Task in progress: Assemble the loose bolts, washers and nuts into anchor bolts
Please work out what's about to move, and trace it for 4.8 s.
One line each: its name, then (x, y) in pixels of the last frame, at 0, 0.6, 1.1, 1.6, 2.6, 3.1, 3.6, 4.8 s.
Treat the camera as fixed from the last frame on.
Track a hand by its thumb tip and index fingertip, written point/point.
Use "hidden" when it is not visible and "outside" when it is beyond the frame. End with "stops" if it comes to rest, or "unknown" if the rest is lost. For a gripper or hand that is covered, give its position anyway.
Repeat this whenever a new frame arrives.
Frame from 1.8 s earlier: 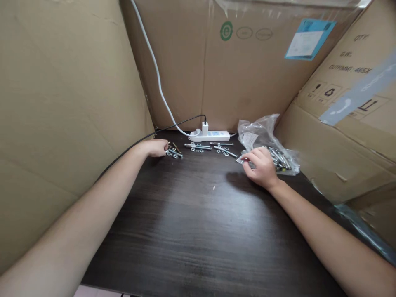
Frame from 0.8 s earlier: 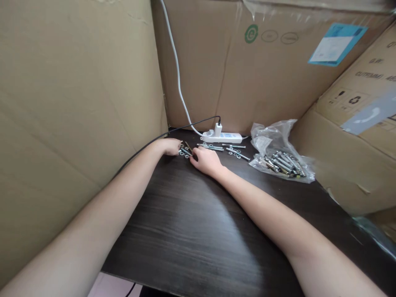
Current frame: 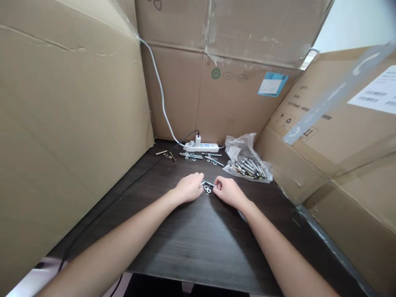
silver threaded bolt: (210, 184) (214, 177) (213, 178) (211, 183) (214, 183) (216, 184) stops
silver anchor sleeve: (202, 183) (201, 177) (199, 177) (204, 182) (213, 182) (217, 184) (220, 187) (221, 186)
left hand: (201, 186)/(201, 186) (203, 181)/(205, 179) (203, 179)/(203, 179) (209, 184)/(209, 185) (209, 183)/(207, 185) (210, 184)/(211, 184) (206, 190)/(208, 189) (204, 183)/(204, 187)
right hand: (216, 188)/(215, 189) (222, 179)/(221, 179) (221, 179)/(220, 178) (215, 185)/(213, 183) (219, 180)/(216, 183) (218, 182)/(215, 187) (216, 188)/(214, 187) (216, 186)/(214, 191)

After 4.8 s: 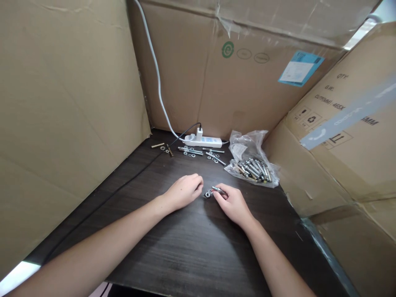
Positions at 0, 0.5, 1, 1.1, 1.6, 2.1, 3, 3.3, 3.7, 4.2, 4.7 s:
silver anchor sleeve: (220, 191) (218, 198) (218, 196) (218, 196) (228, 189) (226, 190) (221, 194) stops
left hand: (201, 187)/(201, 190) (209, 193)/(213, 196) (209, 192)/(207, 195) (209, 194)/(209, 195) (207, 196)/(212, 191) (211, 201)/(211, 197) (210, 186)/(209, 189) (210, 187)/(212, 190) (210, 190)/(212, 188) (209, 198)/(210, 190) (208, 192)/(208, 190)
right hand: (214, 192)/(212, 196) (211, 198)/(210, 204) (211, 197)/(208, 198) (210, 198)/(207, 196) (220, 188)/(220, 189) (218, 189)/(218, 190) (213, 193)/(212, 193) stops

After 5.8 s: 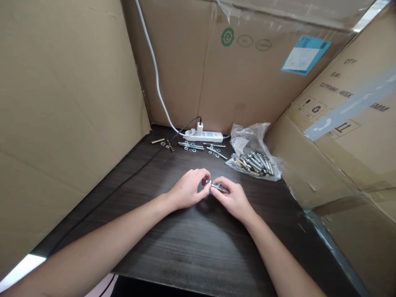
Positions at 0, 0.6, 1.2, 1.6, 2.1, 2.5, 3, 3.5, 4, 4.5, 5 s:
silver threaded bolt: (218, 187) (214, 188) (211, 194) (214, 190) (216, 190) (216, 189) stops
left hand: (209, 186)/(209, 184) (213, 192)/(212, 190) (209, 198)/(212, 197) (212, 192)/(215, 191) (212, 190)/(214, 189) (202, 191)/(207, 187) (209, 183)/(211, 186) (206, 188)/(211, 187) (210, 185)/(212, 184) (213, 186)/(210, 191) (213, 190)/(213, 190)
right hand: (212, 190)/(212, 190) (214, 188)/(213, 190) (212, 191)/(211, 198) (214, 186)/(217, 193) (216, 185)/(217, 192) (213, 188)/(212, 194) (212, 188)/(211, 193) (211, 190)/(210, 193) (213, 188)/(211, 192) (213, 187)/(211, 192) (215, 186)/(217, 196)

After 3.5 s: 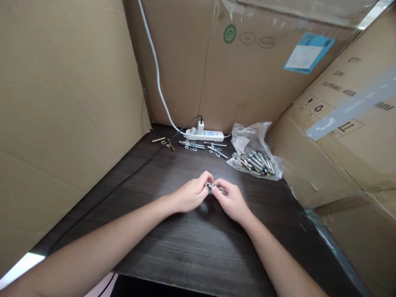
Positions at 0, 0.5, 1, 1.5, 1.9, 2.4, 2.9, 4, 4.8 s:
left hand: (207, 187)/(212, 186) (211, 184)/(213, 183) (214, 185)/(210, 190) (214, 189)/(214, 189) (214, 189)/(210, 194) (212, 185)/(209, 195) (212, 184)/(208, 194) stops
right hand: (212, 189)/(210, 193) (214, 187)/(212, 191) (214, 186)/(212, 191) (216, 185)/(218, 195) (214, 188)/(216, 197) stops

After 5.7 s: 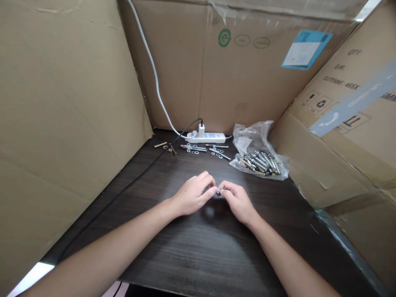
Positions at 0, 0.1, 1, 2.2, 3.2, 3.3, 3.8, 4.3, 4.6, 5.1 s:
silver threaded bolt: (221, 191) (221, 190) (221, 191) (219, 192) (218, 193) (219, 193) (216, 185) (259, 167) (268, 162) hidden
silver anchor sleeve: hidden hidden hidden hidden hidden hidden (218, 185) (260, 168) (270, 162) hidden
silver hex nut: (218, 191) (218, 189) (219, 190) (217, 192) (216, 193) (216, 193) (210, 183) hidden hidden hidden
left hand: (216, 189)/(214, 191) (218, 191)/(214, 195) (216, 191)/(216, 189) (218, 194)/(218, 195) (218, 198)/(218, 195) (219, 199)/(219, 195) (211, 186)/(210, 185) (206, 178)/(208, 178) (205, 181)/(208, 181) (204, 183)/(207, 183)
right hand: (220, 190)/(221, 197) (220, 190)/(221, 197) (221, 188)/(221, 197) (220, 189)/(223, 201) (220, 191)/(224, 201) (220, 190)/(225, 200) (221, 186)/(220, 191) (252, 165)/(251, 163) (263, 159)/(263, 158) (273, 160)/(273, 162)

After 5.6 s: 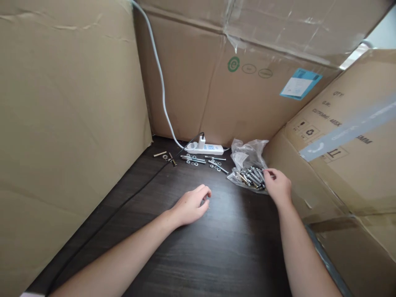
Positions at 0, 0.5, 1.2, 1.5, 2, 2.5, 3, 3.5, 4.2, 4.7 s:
silver bolt with sleeve: (222, 169) (219, 166) (212, 180) (205, 187) (201, 189) (202, 185) (192, 187) (194, 182) (205, 185) (209, 179)
silver flat washer: (218, 170) (218, 170) (218, 170) (218, 170) (218, 170) (218, 170) (218, 171) (219, 170) (218, 185) (215, 180)
left hand: (207, 202)/(211, 200) (207, 204)/(208, 206) (203, 194)/(204, 191) (208, 194)/(205, 192) (206, 191)/(205, 197) (204, 188)/(201, 195) (203, 184)/(194, 196) (206, 184)/(193, 193) (212, 187)/(202, 198) (213, 182)/(207, 186)
right hand: (265, 172)/(262, 172) (224, 170)/(222, 171) (212, 188)/(212, 187) (206, 194)/(203, 192) (203, 198)/(201, 190) (213, 195)/(211, 194) (219, 173)/(217, 170) (220, 171)/(219, 168) (218, 185)/(220, 191) (214, 179)/(217, 185)

